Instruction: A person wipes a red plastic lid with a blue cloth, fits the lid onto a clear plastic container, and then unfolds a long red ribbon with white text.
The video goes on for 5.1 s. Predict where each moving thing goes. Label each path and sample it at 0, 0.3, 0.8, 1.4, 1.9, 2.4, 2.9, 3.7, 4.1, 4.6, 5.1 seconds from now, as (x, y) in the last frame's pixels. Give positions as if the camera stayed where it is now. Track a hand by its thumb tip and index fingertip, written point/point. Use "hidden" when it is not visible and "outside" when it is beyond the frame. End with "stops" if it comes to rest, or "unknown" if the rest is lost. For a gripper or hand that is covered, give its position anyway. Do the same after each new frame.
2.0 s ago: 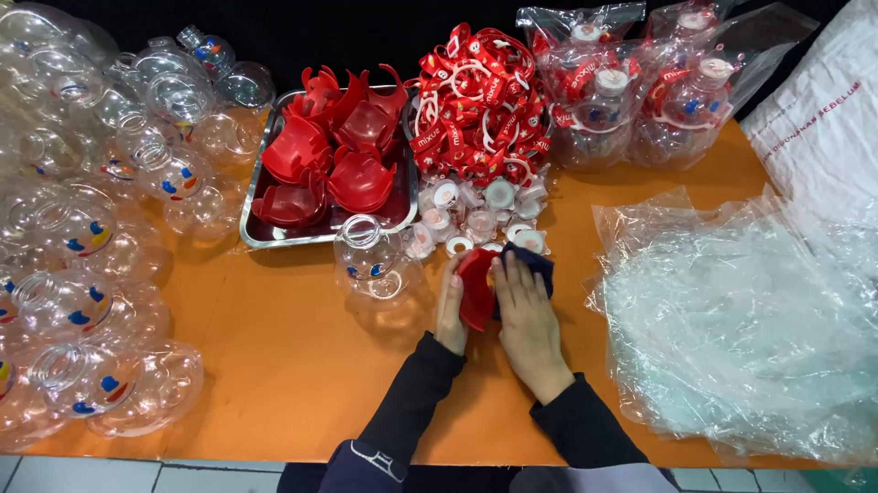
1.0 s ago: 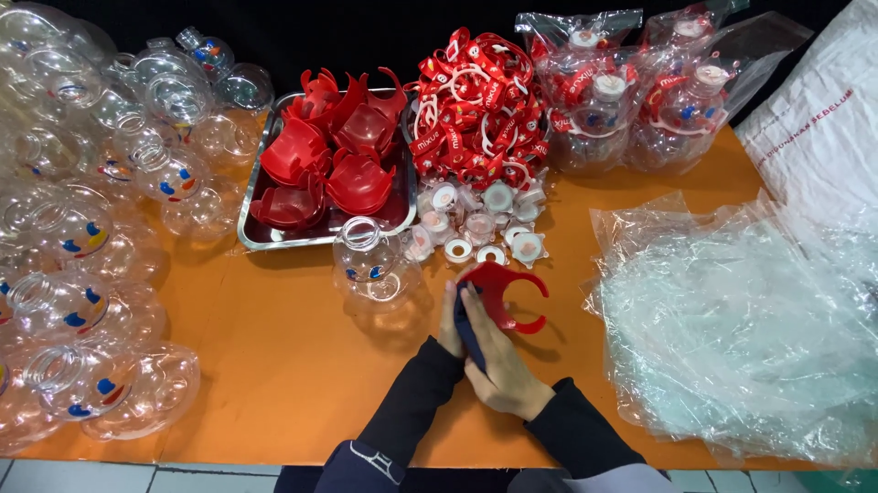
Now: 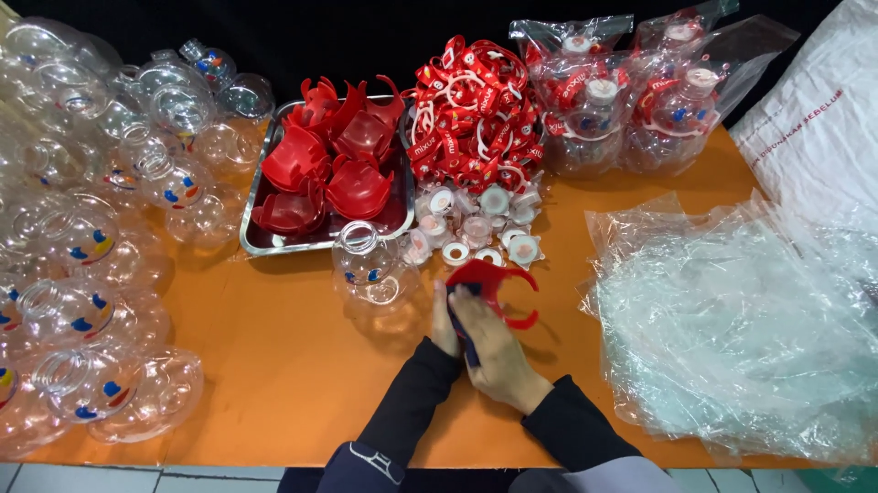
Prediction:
red plastic cape-shaped lid: (484, 286) (459, 286) (453, 289) (461, 293) (521, 271) (539, 250) (523, 262) (478, 274) (473, 277) stops
dark blue cloth: (464, 323) (469, 325) (562, 266) (558, 281) stops
clear plastic bottle with face: (373, 277) (373, 277) (373, 277) (373, 277) (373, 277) (373, 278) (470, 317) (484, 331) stops
left hand: (440, 280)/(469, 281) (416, 286)/(453, 267) (408, 285)/(431, 258) (415, 287)/(442, 259) (450, 303)/(414, 271) (401, 285)/(336, 248) (491, 353)/(440, 274) (496, 377)/(450, 276) (504, 382)/(461, 276) (501, 384)/(471, 282) (497, 375)/(466, 291)
right hand: (470, 340)/(451, 298) (478, 345)/(453, 318) (543, 302)/(555, 255) (503, 300)/(496, 280) (569, 280)/(546, 270) (561, 272)/(563, 256) (560, 276)/(564, 252) (529, 293)/(499, 281) (505, 295)/(495, 275) (503, 297)/(496, 293) (488, 292)/(489, 256)

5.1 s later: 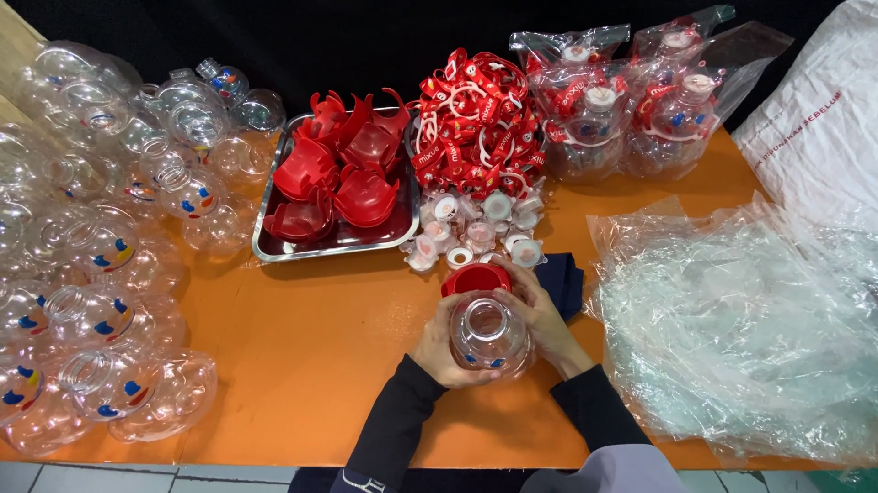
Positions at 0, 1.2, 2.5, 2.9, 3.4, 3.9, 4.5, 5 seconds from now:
left hand: (503, 374)/(471, 292) (506, 376)/(470, 301) (502, 376)/(465, 313) (504, 375)/(466, 313) (505, 374)/(465, 316) stops
right hand: (493, 293)/(494, 257) (494, 295)/(489, 261) (492, 286)/(490, 262) (496, 285)/(489, 265) (498, 286)/(491, 273) stops

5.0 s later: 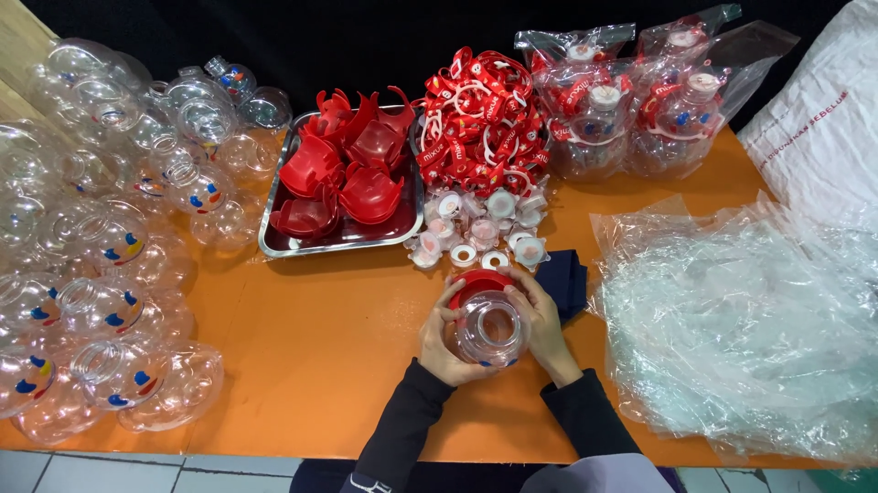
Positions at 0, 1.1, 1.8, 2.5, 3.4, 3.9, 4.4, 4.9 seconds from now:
red plastic cape-shaped lid: (480, 283) (482, 276) (484, 277) (472, 295) (472, 299) stops
clear plastic bottle with face: (490, 331) (489, 335) (488, 328) (488, 308) stops
left hand: (507, 370)/(466, 318) (505, 376)/(466, 315) (505, 367)/(464, 316) (503, 349)/(434, 291) (500, 344)/(441, 280) (494, 340)/(439, 279) (503, 341)/(461, 285) (501, 338)/(461, 285)
right hand: (505, 287)/(495, 270) (501, 290)/(500, 257) (508, 288)/(502, 260) (516, 286)/(495, 281) (525, 289)/(499, 276) (529, 299)/(499, 280) (533, 304)/(501, 279) (557, 277)/(559, 255)

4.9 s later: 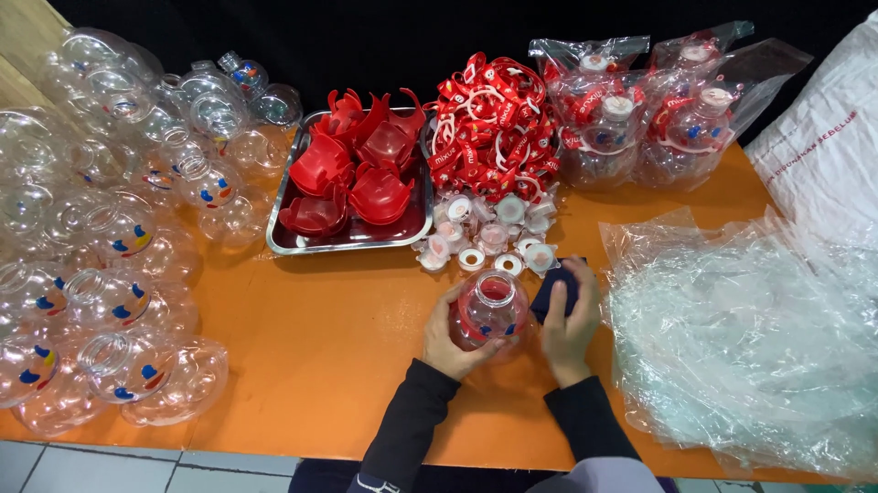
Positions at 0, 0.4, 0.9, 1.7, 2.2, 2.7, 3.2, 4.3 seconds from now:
white bottle cap: (539, 256) (537, 252) (537, 258) (534, 261) (546, 252) (530, 265) (486, 271) (486, 273)
left hand: (506, 343)/(467, 289) (503, 333)/(460, 280) (501, 340)/(450, 277) (503, 337)/(479, 299) (500, 333)/(487, 303) (499, 332)/(483, 302) (508, 340)/(451, 278) (509, 340)/(453, 278)
right hand: (564, 284)/(566, 262) (529, 264)/(543, 236) (539, 264)/(546, 242) (521, 277)/(541, 240) (530, 266)/(557, 231) (518, 285)/(536, 246) (478, 290)/(468, 264) (478, 291)/(467, 270)

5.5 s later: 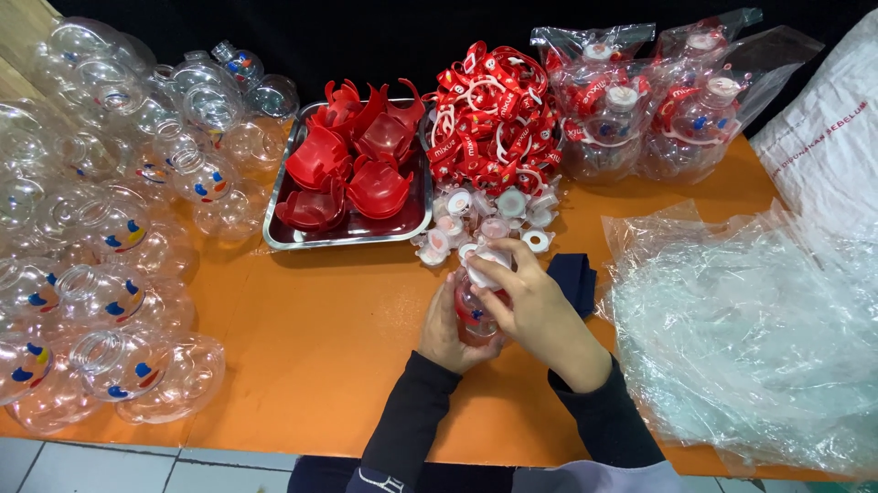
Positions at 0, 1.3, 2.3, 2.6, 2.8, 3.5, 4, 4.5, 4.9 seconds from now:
right hand: (479, 290)/(468, 265) (463, 275)/(476, 254) (457, 262)/(478, 231) (475, 299)/(469, 230) (465, 289)/(467, 247) (458, 281)/(480, 228) (453, 291)/(472, 220) (450, 268)/(481, 238) (467, 289)/(465, 241)

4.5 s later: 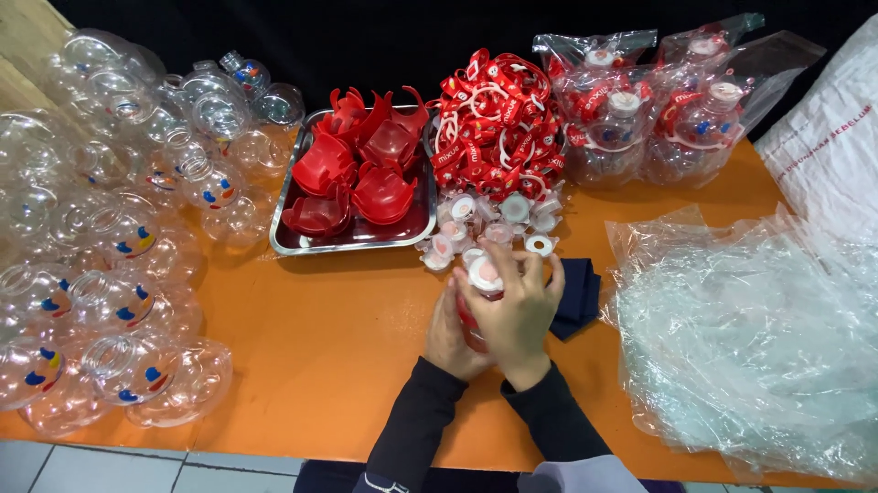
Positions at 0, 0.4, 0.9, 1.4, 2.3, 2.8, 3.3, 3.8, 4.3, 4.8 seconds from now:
right hand: (455, 273)/(485, 243) (473, 294)/(470, 246) (459, 284)/(490, 244) (469, 286)/(491, 233) (460, 281)/(494, 243) (477, 298)/(489, 230) (464, 285)/(488, 263) (480, 298)/(489, 266) (466, 302)/(495, 250) (476, 298)/(495, 243)

